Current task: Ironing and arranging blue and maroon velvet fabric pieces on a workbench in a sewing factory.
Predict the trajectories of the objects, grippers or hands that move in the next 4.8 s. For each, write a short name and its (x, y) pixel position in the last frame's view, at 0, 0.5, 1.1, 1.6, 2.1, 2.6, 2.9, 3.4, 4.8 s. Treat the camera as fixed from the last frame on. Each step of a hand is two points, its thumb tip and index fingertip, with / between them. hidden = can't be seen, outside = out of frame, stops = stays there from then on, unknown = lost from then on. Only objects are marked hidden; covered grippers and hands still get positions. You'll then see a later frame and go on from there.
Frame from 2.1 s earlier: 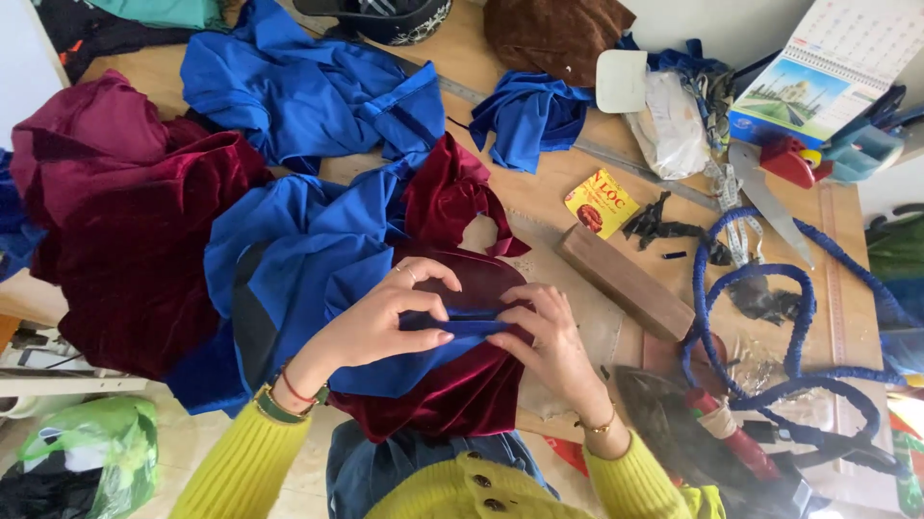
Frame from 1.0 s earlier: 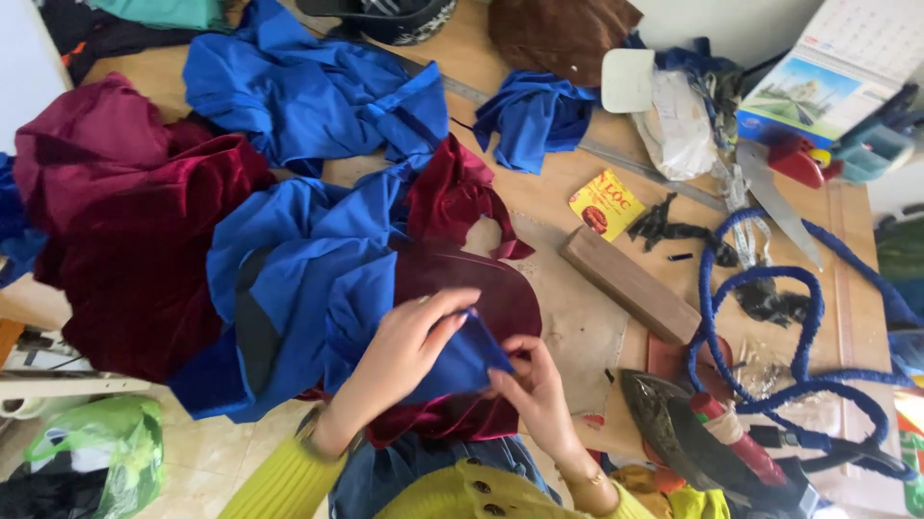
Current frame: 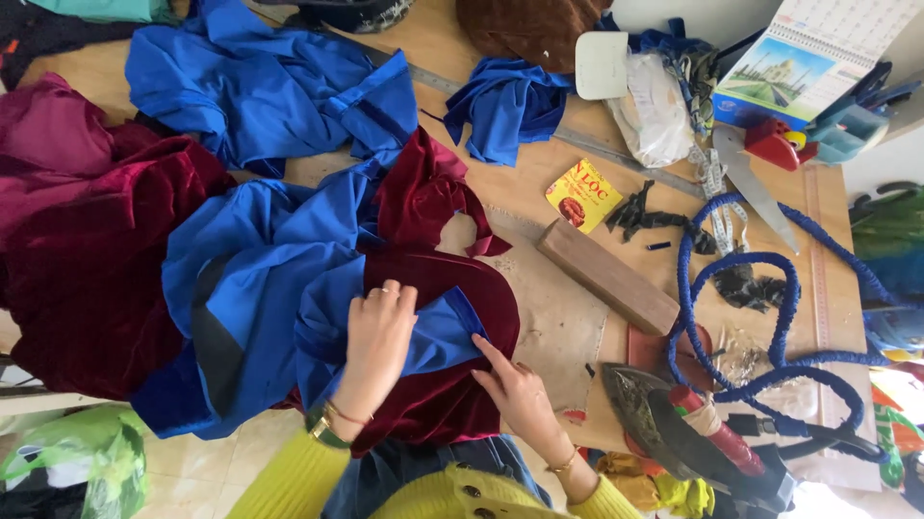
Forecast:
small maroon velvet scrap: (427, 195) (417, 195) (431, 205) (533, 255) (469, 311) (464, 296) (448, 298) stops
steam iron with red handle: (693, 430) (693, 430) (693, 430) (693, 430) (693, 430) (680, 423) (677, 422) (530, 335) (511, 317)
left hand: (412, 316)/(407, 302) (480, 375)/(474, 321) (450, 297)/(430, 252) (480, 248)/(481, 237) (422, 336)/(419, 323) (484, 377)/(487, 319) (474, 396)/(468, 349) (467, 392)/(453, 354) (453, 380)/(452, 367)
right hand: (477, 374)/(477, 337) (447, 183)/(446, 181) (485, 179)/(484, 177) (598, 231)/(598, 233) (525, 397)/(520, 375) (662, 395)/(703, 352) (670, 412)/(678, 386) (520, 341)/(529, 308) (499, 328)/(517, 300)

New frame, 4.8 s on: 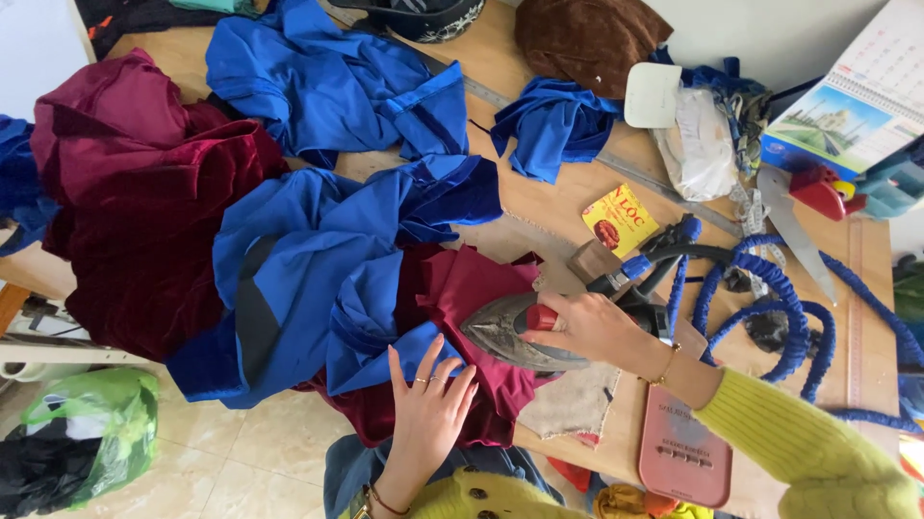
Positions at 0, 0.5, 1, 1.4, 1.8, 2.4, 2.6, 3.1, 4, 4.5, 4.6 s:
blue velvet garment: (310, 274) (310, 274) (310, 274) (310, 274) (310, 274) (319, 286) (322, 272) (328, 274) (289, 298) (286, 296) (298, 309)
small maroon velvet scrap: (474, 296) (474, 296) (492, 306) (508, 183) (466, 205) stops
steam iron with red handle: (541, 329) (607, 371) (711, 457) (709, 458) (710, 472) stops
left hand: (473, 384)/(473, 372) (468, 401)/(501, 393) (515, 381)/(509, 376) (510, 197)/(508, 152) (534, 351)/(535, 304) (475, 323)/(474, 289) (486, 331)/(479, 320) (503, 379)/(494, 349) (460, 385)/(461, 378) (458, 372)/(453, 356) (424, 352)/(416, 330)
right hand: (525, 339)/(545, 314) (581, 363)/(601, 346) (688, 430)/(712, 439) (691, 432)/(709, 446) (647, 378)/(664, 342) (501, 343)/(510, 321) (496, 351)/(512, 320) (520, 350)/(518, 330) (523, 371)/(508, 360) (654, 385)/(663, 368) (733, 362)/(782, 369)

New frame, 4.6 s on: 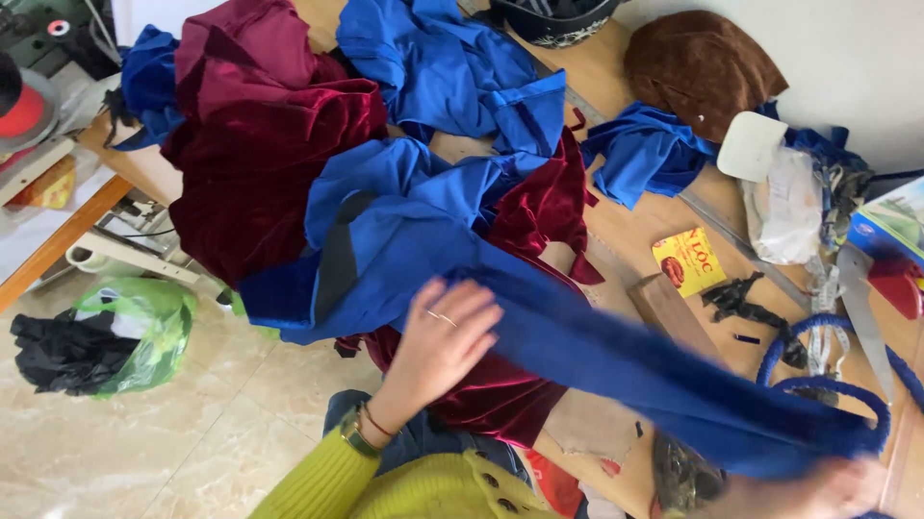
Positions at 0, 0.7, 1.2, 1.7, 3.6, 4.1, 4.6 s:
blue velvet garment: (426, 259) (403, 269) (388, 274) (404, 277) (556, 58) (555, 61) (605, 128)
left hand: (493, 336)/(496, 312) (303, 297)/(310, 295) (477, 441)/(471, 430) (459, 359)/(457, 337) (456, 28)/outside unknown
right hand: (800, 428)/(856, 449) (687, 341)/(693, 330) (564, 343)/(567, 318) (531, 359)/(512, 348) outside (897, 1)/(858, 2) (840, 121)/(817, 107)

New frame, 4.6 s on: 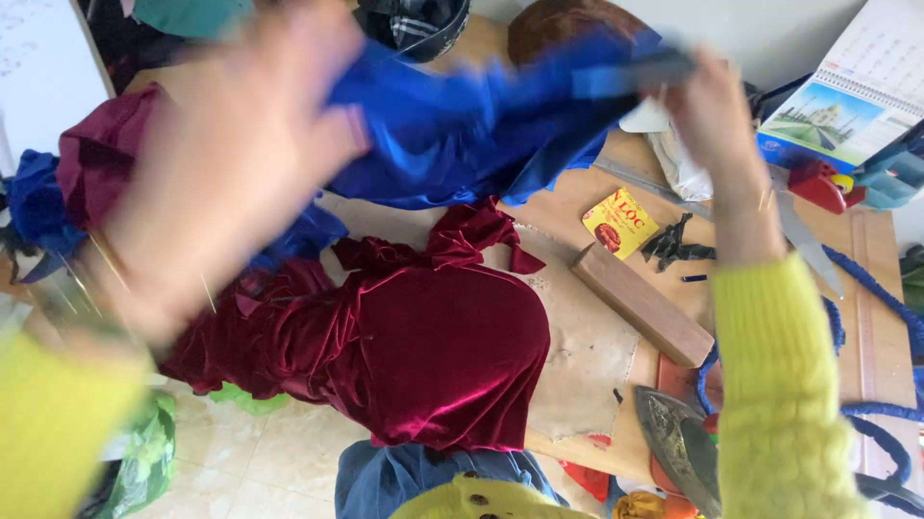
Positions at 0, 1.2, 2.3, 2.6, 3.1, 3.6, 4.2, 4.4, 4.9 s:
blue velvet garment: (462, 130) (435, 260) (426, 246) (422, 249) (419, 258) (420, 253) (415, 255) (416, 243) (421, 234)
right hand: (668, 64)/(645, 58) (606, 328)/(633, 306) (553, 281)/(553, 270) (540, 348)/(540, 327) (527, 341)/(520, 312) (519, 326)/(520, 304) (512, 318)/(522, 313) (511, 317)/(525, 314) (522, 309)/(532, 294)

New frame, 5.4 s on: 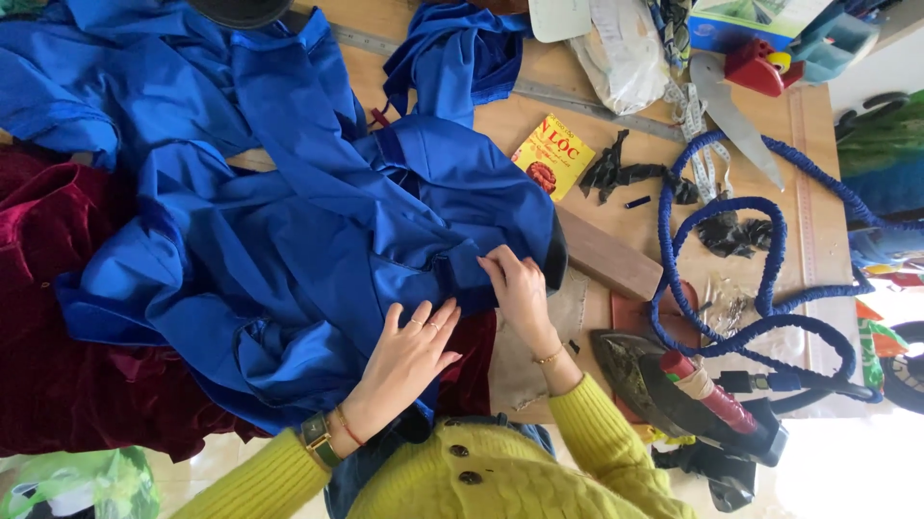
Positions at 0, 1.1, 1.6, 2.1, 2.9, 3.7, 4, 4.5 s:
blue velvet garment: (325, 245) (311, 245) (317, 246) (319, 246) (330, 259) (360, 256) (346, 247) (332, 264)
left hand: (461, 351)/(460, 308) (430, 256)/(421, 249) (450, 337)/(456, 295) (449, 331)/(449, 294) (480, 357)/(465, 307) (471, 343)/(459, 306) (476, 342)/(460, 303) (225, 463)/(245, 452)
right hand: (478, 261)/(487, 269) (440, 331)/(442, 278) (449, 314)/(456, 292) (453, 353)/(452, 317) (479, 328)/(479, 317) (466, 347)/(451, 298) (469, 338)/(453, 294) (455, 318)/(444, 299)

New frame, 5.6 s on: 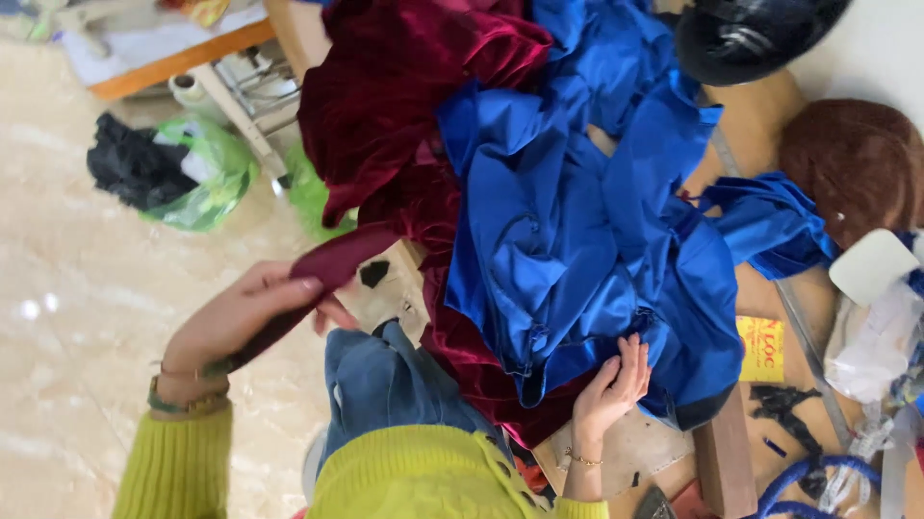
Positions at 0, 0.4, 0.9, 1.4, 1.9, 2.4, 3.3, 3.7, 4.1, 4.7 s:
long maroon velvet cloth: (346, 259) (495, 246) (501, 178) (631, 266) (542, 305) (484, 251) (561, 209) (568, 216) (553, 214) (572, 225)
left hand: (323, 283)/(343, 318) (513, 245)/(460, 262) (627, 152)/(581, 147) (636, 257)/(649, 270) (528, 283)/(558, 247) (399, 120)/(423, 106) (627, 359)/(614, 336) (622, 385)/(615, 384) (631, 345)/(632, 341) (604, 363)/(643, 353)
right hand: (620, 360)/(622, 341) (616, 360)/(619, 339) (618, 373)/(639, 356) (648, 395)/(660, 373) (645, 418)/(628, 390) (649, 500)/(653, 490) (610, 417)/(617, 422) (622, 399)/(634, 392) (615, 392)/(621, 397) (601, 363)/(635, 351)

